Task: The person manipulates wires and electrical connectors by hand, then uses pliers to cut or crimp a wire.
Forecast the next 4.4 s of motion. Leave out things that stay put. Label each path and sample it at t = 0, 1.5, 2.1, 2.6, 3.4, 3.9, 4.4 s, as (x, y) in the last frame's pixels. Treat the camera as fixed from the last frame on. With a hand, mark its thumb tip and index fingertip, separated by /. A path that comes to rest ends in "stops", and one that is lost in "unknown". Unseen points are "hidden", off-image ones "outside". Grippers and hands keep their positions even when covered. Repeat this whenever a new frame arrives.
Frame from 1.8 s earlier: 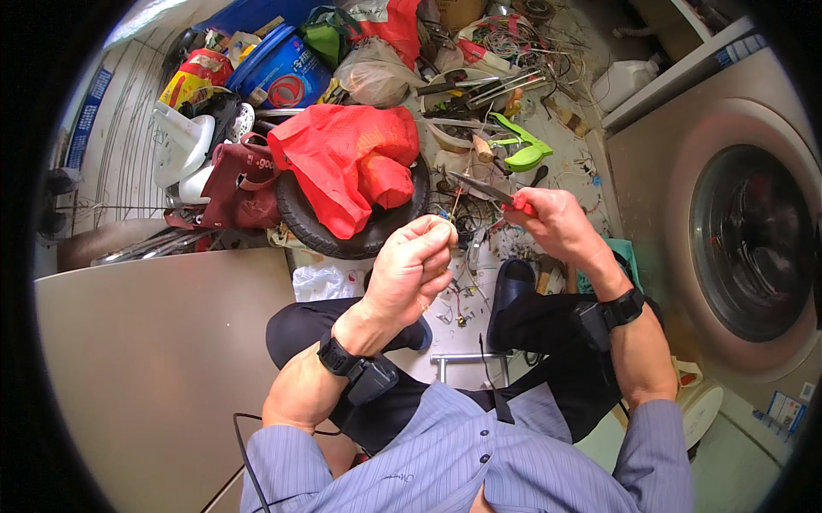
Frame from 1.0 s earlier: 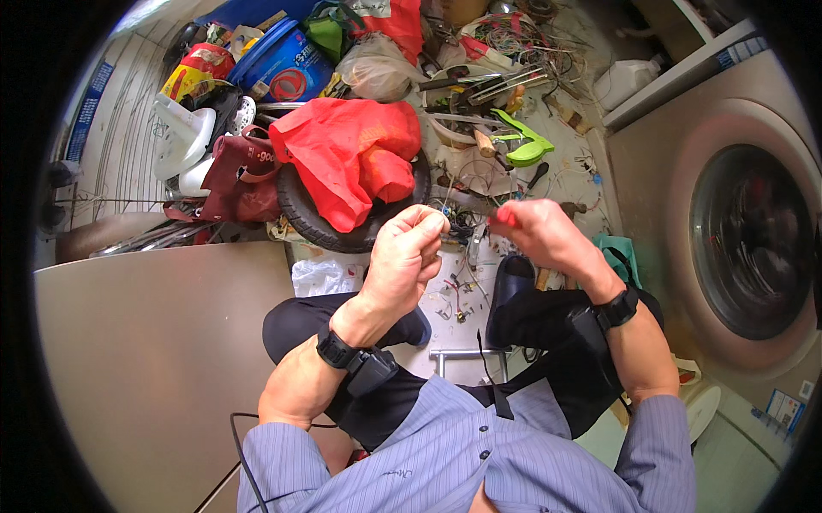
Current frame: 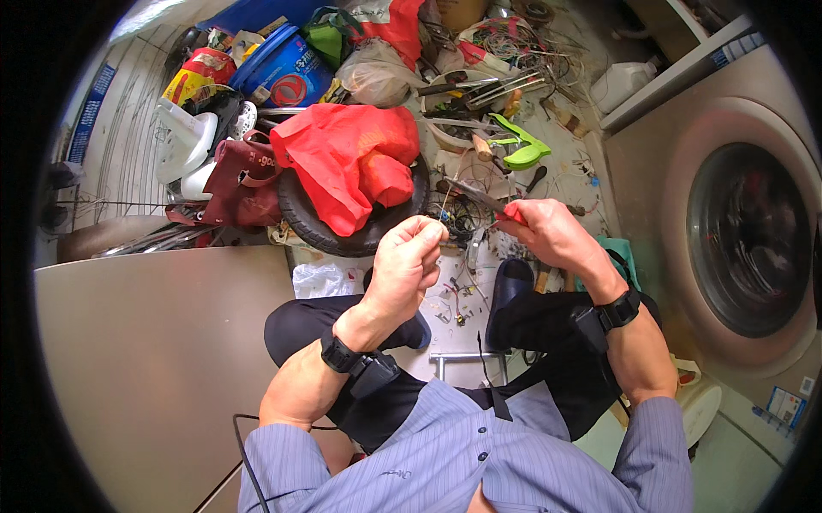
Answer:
red-handled long-nose pliers: (506, 209) (549, 167) (554, 173) (550, 176) (532, 195) stops
thin copper wire: (448, 196) (510, 215) (510, 213) (503, 211) (492, 212) stops
left hand: (437, 224)/(442, 237) (488, 236)/(494, 241) (486, 230)/(492, 236) (479, 223)/(489, 228) (490, 216)/(494, 213) (479, 213)/(486, 212) (476, 208)/(482, 211)
right hand: (503, 230)/(512, 222) (525, 181)/(523, 188) (528, 186)/(525, 193) (523, 190)/(520, 195) (502, 213)/(496, 212) (508, 213)/(501, 206) (503, 219)/(496, 212)

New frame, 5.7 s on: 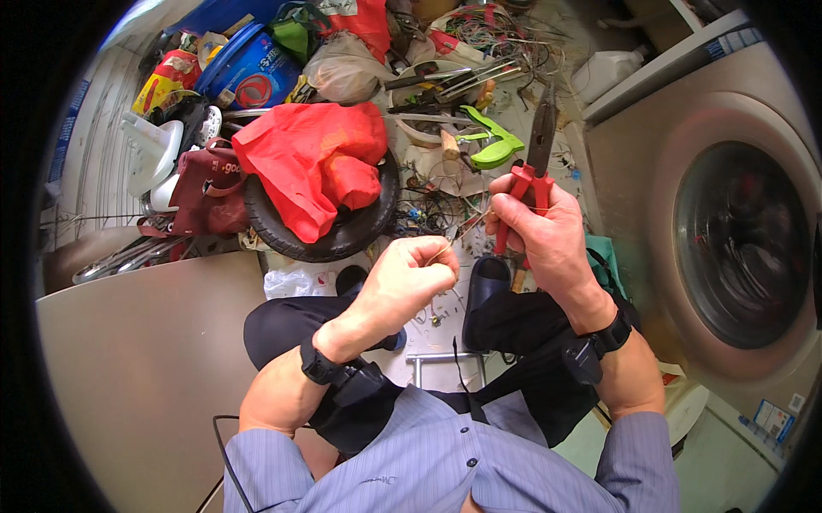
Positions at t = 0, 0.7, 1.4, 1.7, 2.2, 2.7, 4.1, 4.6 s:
red-handled long-nose pliers: (533, 176) (502, 185) (512, 177) (517, 176) (520, 171) (515, 170) (499, 176) (485, 201)
thin copper wire: (462, 232) (454, 232) (457, 233) (457, 235) (451, 237) (447, 241) (461, 236) (442, 232)
left hand: (453, 276)/(453, 280) (435, 240)/(445, 250) (439, 249)/(449, 264) (442, 248)/(450, 261) (420, 263)/(436, 268) (431, 251)/(438, 262) (449, 259)/(461, 253) (438, 237)/(453, 215)
right hand: (500, 196)/(494, 189) (473, 215)/(470, 211) (483, 205)/(479, 204) (487, 206)/(484, 203) (491, 201)/(489, 197) (488, 194)/(486, 192) (473, 204)/(468, 201) (455, 225)/(452, 227)

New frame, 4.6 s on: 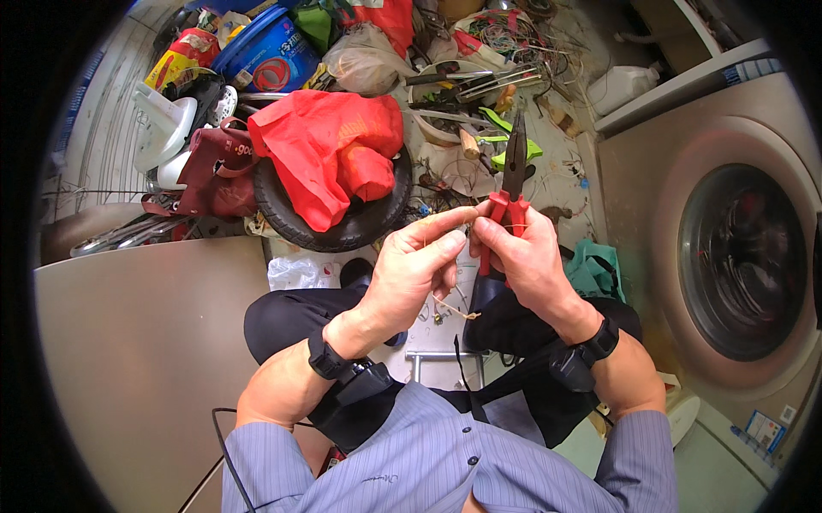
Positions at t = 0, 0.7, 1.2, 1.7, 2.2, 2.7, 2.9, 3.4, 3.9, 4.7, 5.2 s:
red-handled long-nose pliers: (509, 201) (505, 206) (499, 214) (508, 203) (517, 196) (520, 192) (510, 199) (518, 190) (440, 299) (430, 312) (430, 312)
thin copper wire: (465, 228) (471, 227) (475, 229) (468, 231) (470, 227) (473, 227) (470, 232) (477, 202) (457, 187) (475, 184) (477, 150)
left hand: (462, 233)/(476, 213) (460, 218)/(464, 218) (468, 224)/(474, 221) (455, 218)/(461, 223) (455, 224)/(461, 224) (436, 205)/(472, 206) (451, 216)/(475, 215) (432, 179)/(444, 184) (419, 163)/(424, 162) (439, 146)/(448, 150) (376, 128)/(394, 128)
right hand: (478, 223)/(474, 224) (478, 234)/(482, 212) (475, 241)/(479, 210) (481, 235)/(483, 210) (489, 226)/(493, 205) (494, 223)/(495, 204) (485, 230)/(487, 208) (497, 212)/(502, 202) (450, 310)/(452, 307) (497, 195)/(501, 183) (578, 155)/(579, 154)

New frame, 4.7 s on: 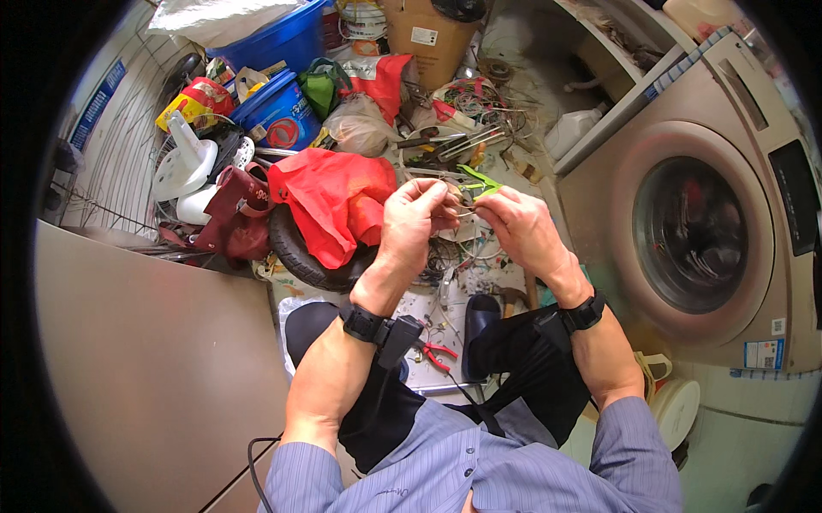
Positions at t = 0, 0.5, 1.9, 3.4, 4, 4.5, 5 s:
thin copper wire: (465, 208) (464, 184) (448, 197) hidden hidden hidden hidden
left hand: (438, 184)/(443, 187) (395, 170)/(407, 171) (439, 198)/(441, 199) (387, 282)/(389, 270) (436, 273)/(435, 261) (443, 286)/(446, 275) (435, 277)/(435, 266)
right hand: (481, 213)/(483, 205) (533, 180)/(534, 179) unknown

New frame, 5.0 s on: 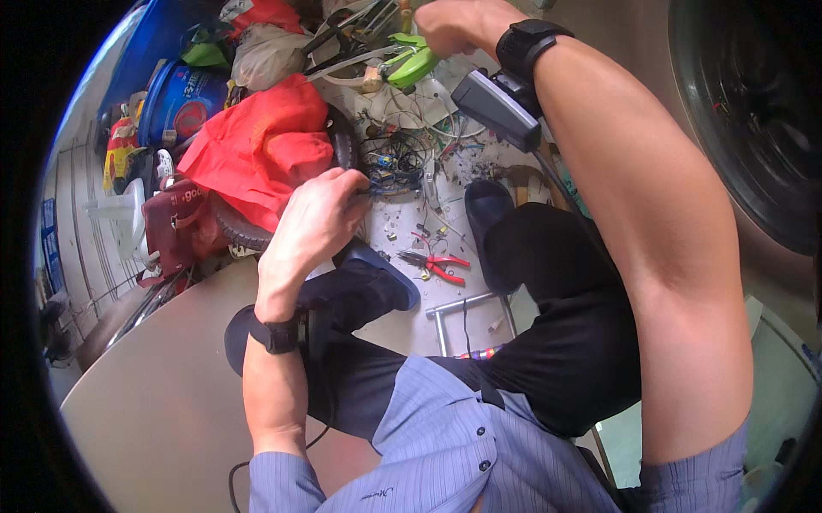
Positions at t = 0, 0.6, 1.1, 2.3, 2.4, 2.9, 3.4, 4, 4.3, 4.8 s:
thin copper wire: hidden hidden hidden hidden hidden hidden (304, 174) (321, 176) (326, 180) (317, 175)
small brass connector: hidden hidden hidden hidden hidden (330, 172) (291, 175) (317, 174) (321, 180) (316, 172)
left hand: (363, 205)/(360, 188) (310, 216)/(305, 198) (302, 244)/(294, 224) (317, 262)/(316, 234) (321, 258)/(319, 234) (319, 188)/(318, 166) (300, 181)/(317, 171) (309, 175)/(336, 179) (317, 178)/(338, 188) (301, 176)/(324, 175)
right hand: (431, 44)/(437, 40) (449, 217)/(448, 213) (448, 229)/(449, 225) (452, 179)/(457, 174) (450, 180)/(453, 176) (337, 176)/(328, 167) (312, 179)/(301, 161) (325, 189)/(323, 168) (324, 197)/(335, 181) (321, 190)/(318, 162)

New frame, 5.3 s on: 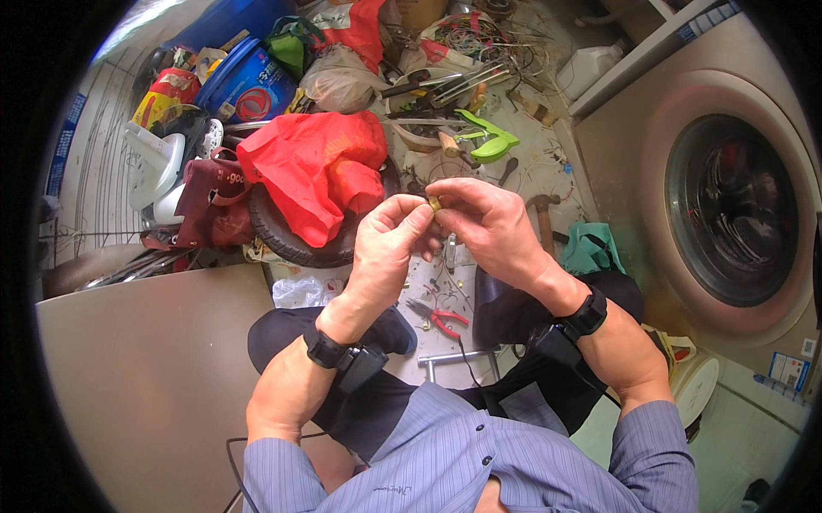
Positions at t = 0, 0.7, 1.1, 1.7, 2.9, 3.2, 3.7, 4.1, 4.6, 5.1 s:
thin copper wire: (432, 208) (433, 212) (427, 208) (426, 193) (442, 203) (444, 205) (442, 197) (464, 187) (480, 169) (474, 162)
small brass connector: (434, 203) (436, 207) (434, 207) (423, 188) (450, 200) (444, 204) (436, 199) (441, 195) (443, 175) (446, 163)
left hand: (422, 208)/(428, 207) (416, 207)/(427, 219) (409, 201)/(420, 209) (394, 187)/(402, 195) (432, 204)/(433, 207) (438, 206)/(444, 205) (423, 194)/(430, 197) (412, 191)/(417, 199) (379, 175)/(388, 185) (345, 168)/(356, 173)
right hand: (440, 213)/(436, 193) (443, 208)/(442, 198) (445, 204)/(443, 197) (463, 201)/(458, 190) (463, 194)/(460, 196) (460, 196)/(456, 196) (479, 171)/(469, 178) (552, 129)/(544, 128) (584, 118)/(579, 118) (587, 118)/(582, 120)

